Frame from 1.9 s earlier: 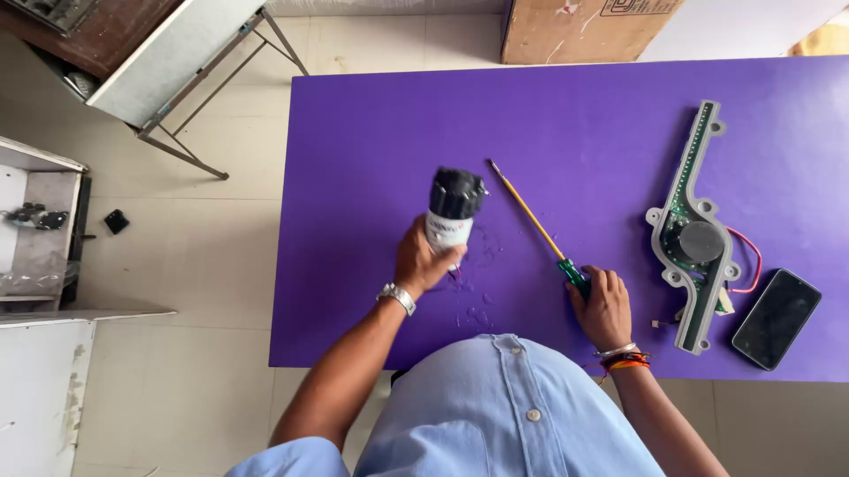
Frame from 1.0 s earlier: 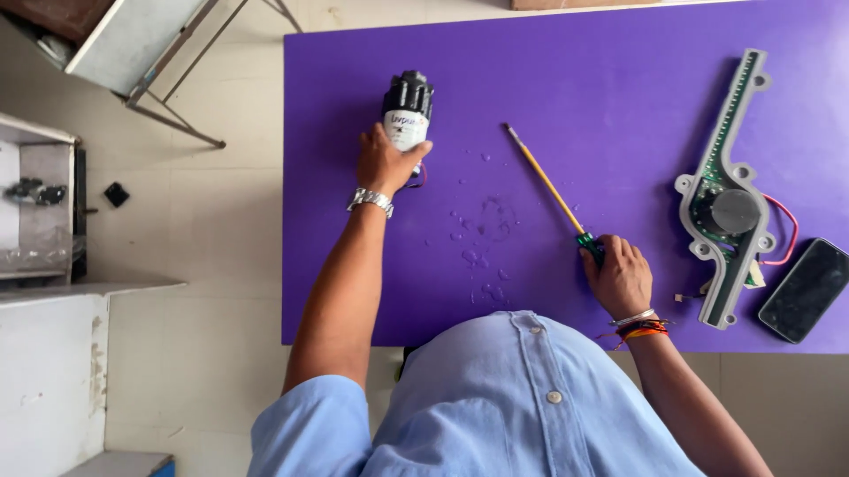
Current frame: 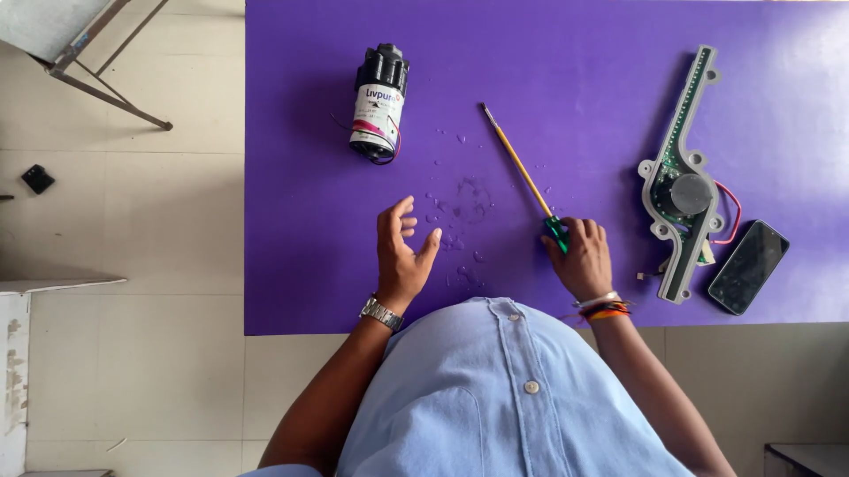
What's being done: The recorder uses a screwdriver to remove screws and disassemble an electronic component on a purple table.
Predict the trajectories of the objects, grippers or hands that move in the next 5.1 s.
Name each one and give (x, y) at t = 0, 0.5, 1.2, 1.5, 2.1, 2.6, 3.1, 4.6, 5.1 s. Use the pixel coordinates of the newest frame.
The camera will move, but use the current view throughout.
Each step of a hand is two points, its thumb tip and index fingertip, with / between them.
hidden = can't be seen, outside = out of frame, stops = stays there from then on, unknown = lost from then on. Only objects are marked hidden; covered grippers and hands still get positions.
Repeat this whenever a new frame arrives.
green-handled screwdriver with yellow shaft: (529, 183) (601, 130) (593, 127) stops
long grey housing with green circuit board and wires: (682, 192) (682, 192) (682, 192) (682, 192) (677, 156) (659, 150) (635, 144) (550, 235) (520, 235)
left hand: (437, 229)/(406, 196) (441, 245)/(423, 212) (437, 248)/(423, 220) (464, 232)/(457, 204) (449, 236)/(438, 210) (467, 228)/(453, 203) (543, 279)/(536, 243) (459, 201)/(466, 161) (451, 219)/(457, 181)
right hand: (546, 239)/(561, 223) (594, 191)/(605, 187) (600, 187)/(627, 173) (635, 218)/(693, 200) (653, 222)/(700, 189) (627, 214)/(688, 183) (579, 191)/(575, 174) (505, 270)/(488, 233) (490, 274)/(472, 238)

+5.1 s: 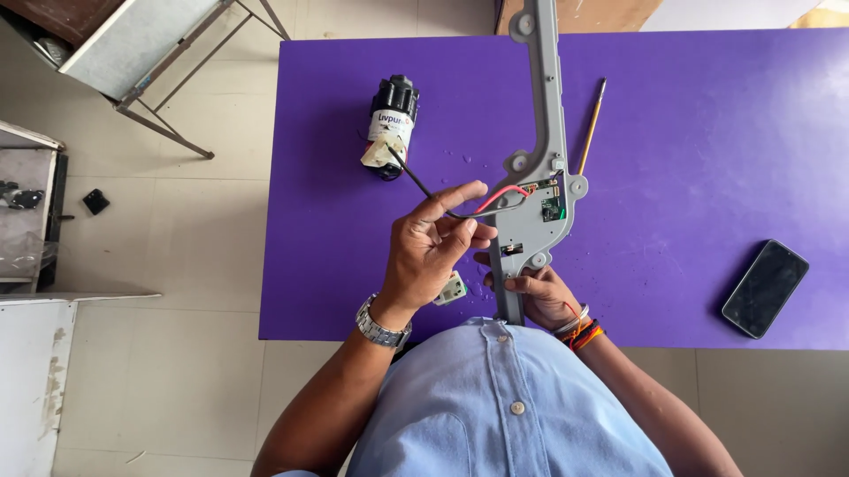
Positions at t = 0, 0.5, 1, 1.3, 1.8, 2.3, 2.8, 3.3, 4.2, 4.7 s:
long grey housing with green circuit board and wires: (533, 215) (536, 209) (538, 190) (508, 184) (500, 195) (504, 199) (499, 194) (493, 195) stops
left hand: (471, 222)/(477, 187) (479, 236)/(495, 214) (461, 226)/(462, 198) (454, 213)/(452, 192) (450, 215)/(449, 197) (443, 219)/(432, 198) (499, 227)/(493, 172) (497, 225)/(488, 178) (498, 226)/(489, 179) (489, 214)/(486, 181)
right hand: (509, 283)/(491, 249) (515, 275)/(501, 249) (543, 253)/(562, 202) (521, 247)/(557, 196) (508, 256)/(558, 209) (505, 257)/(554, 220) (501, 267)/(526, 222) (482, 232)/(514, 176) (507, 240)/(517, 202) (468, 254)/(483, 186)

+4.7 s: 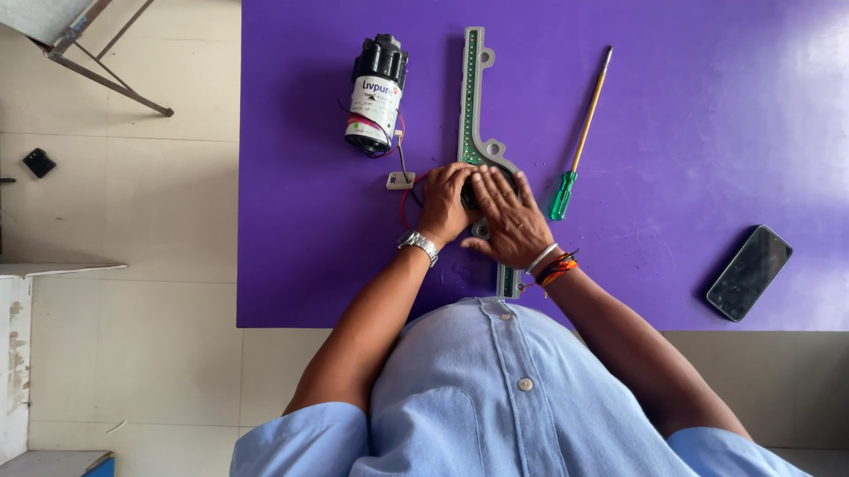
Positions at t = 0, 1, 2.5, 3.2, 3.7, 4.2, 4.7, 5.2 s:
green-handled screwdriver with yellow shaft: (584, 134) (584, 134) (593, 132) (491, 249) (616, 207) (586, 177) (568, 175) (562, 180)
left hand: (479, 203)/(478, 169) (485, 214)/(478, 170) (429, 172)/(419, 148) (334, 116)/(356, 139) (513, 215)/(522, 199) (545, 203)/(538, 186) (532, 196)/(530, 190) (527, 200)/(530, 189)
right hand: (459, 246)/(476, 175) (473, 260)/(498, 187) (595, 202)/(593, 191) (562, 296)/(543, 261) (713, 190)/(701, 199) (623, 138)/(649, 149) (601, 145)/(620, 152) (609, 147)/(623, 155)

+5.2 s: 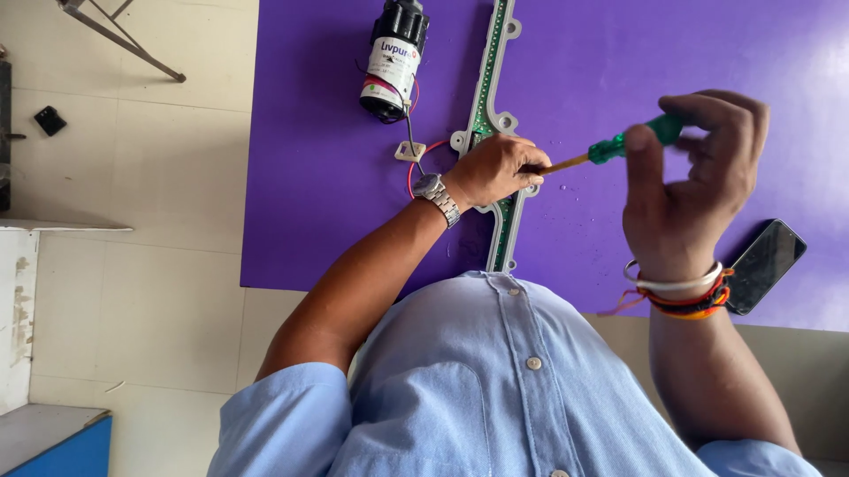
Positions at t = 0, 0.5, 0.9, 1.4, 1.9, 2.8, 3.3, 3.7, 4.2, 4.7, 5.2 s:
green-handled screwdriver with yellow shaft: (585, 158) (574, 179) (589, 155) (590, 154) (596, 156) (585, 168) (591, 156) (602, 152) (589, 160) (593, 164) (578, 166)
left hand: (541, 182)/(545, 172) (492, 190)/(507, 157) (492, 192)/(504, 154) (493, 191)/(506, 147) (492, 192)/(506, 148) (483, 191)/(455, 136) (469, 181)/(453, 157) (469, 179)/(456, 163) (545, 186)/(553, 170) (542, 191)/(540, 175) (537, 193)/(528, 177)
right hand: (638, 124)/(651, 135) (700, 127)/(641, 165) (693, 100)/(656, 111) (711, 100)/(658, 116) (640, 113)/(693, 82) (673, 158)/(666, 129) (672, 128)/(684, 95) (679, 130)/(690, 90) (580, 164)/(616, 121) (562, 173)/(569, 156) (550, 175)/(561, 164)

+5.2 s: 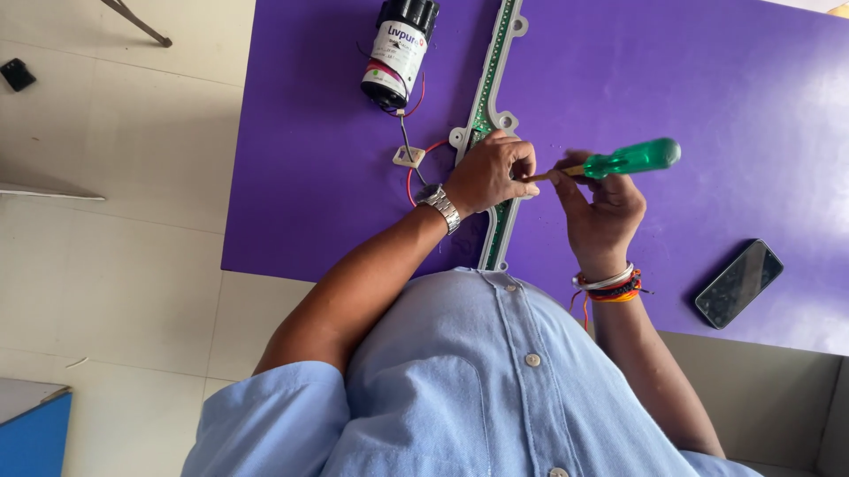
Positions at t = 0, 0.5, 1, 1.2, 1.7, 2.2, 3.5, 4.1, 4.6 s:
green-handled screwdriver with yellow shaft: (581, 170) (583, 161) (507, 101) (470, 94) (436, 108) (460, 87) (512, 141) (521, 160) (508, 167)
small metal screw: hidden hidden hidden (502, 190) (557, 186) hidden hidden hidden hidden
left hand: (536, 193)/(530, 177) (535, 188)/(541, 173) (518, 166)/(516, 152) (495, 165)/(492, 152) (470, 174)/(469, 160) (477, 148)/(477, 133) (494, 171)/(494, 155) (496, 177)/(499, 167) (502, 179)/(485, 169)
right hand: (555, 176)/(567, 165) (559, 171)/(575, 141) (505, 198)/(516, 182) (506, 197)/(513, 186) (555, 191)/(558, 186) (554, 164)/(576, 138) (502, 154)/(513, 139) (557, 140)/(568, 105) (566, 114)/(536, 106)

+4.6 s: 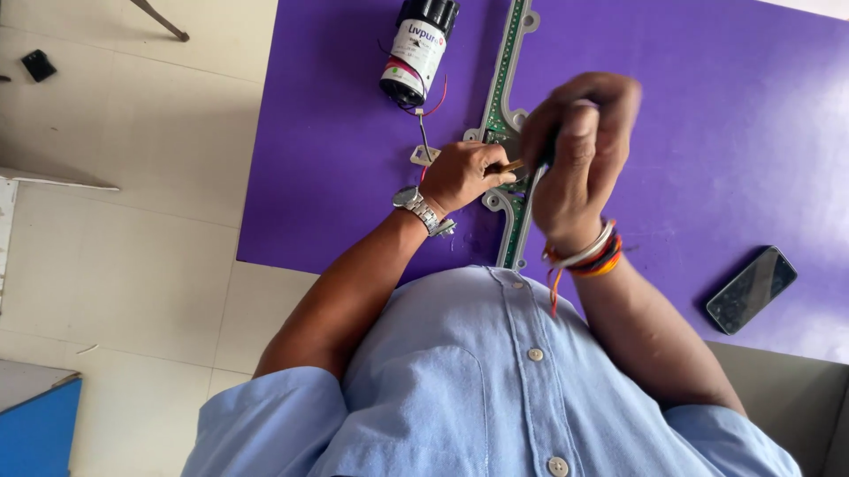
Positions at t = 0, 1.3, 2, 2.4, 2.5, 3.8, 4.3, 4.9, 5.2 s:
green-handled screwdriver with yellow shaft: (521, 164) (520, 149) (506, 150) (521, 142) (513, 150) (575, 139) (726, 176) (678, 210) (678, 210)
small metal screw: hidden hidden hidden hidden hidden hidden (473, 163) (506, 202) (509, 213)
left hand: (513, 177)/(497, 167) (517, 171)/(498, 142) (507, 166)/(498, 152) (503, 166)/(502, 147) (503, 166)/(495, 147) (487, 176)/(478, 172) (473, 163)/(469, 168) (500, 200)/(503, 204) (505, 209)/(508, 219)
right hand: (585, 109)/(553, 102) (507, 144)/(526, 99) (500, 161)/(507, 128) (505, 153)/(502, 132) (501, 157)/(500, 140) (534, 150)/(544, 121) (667, 178)/(686, 165) (590, 201)/(599, 189) (512, 226)/(513, 210)

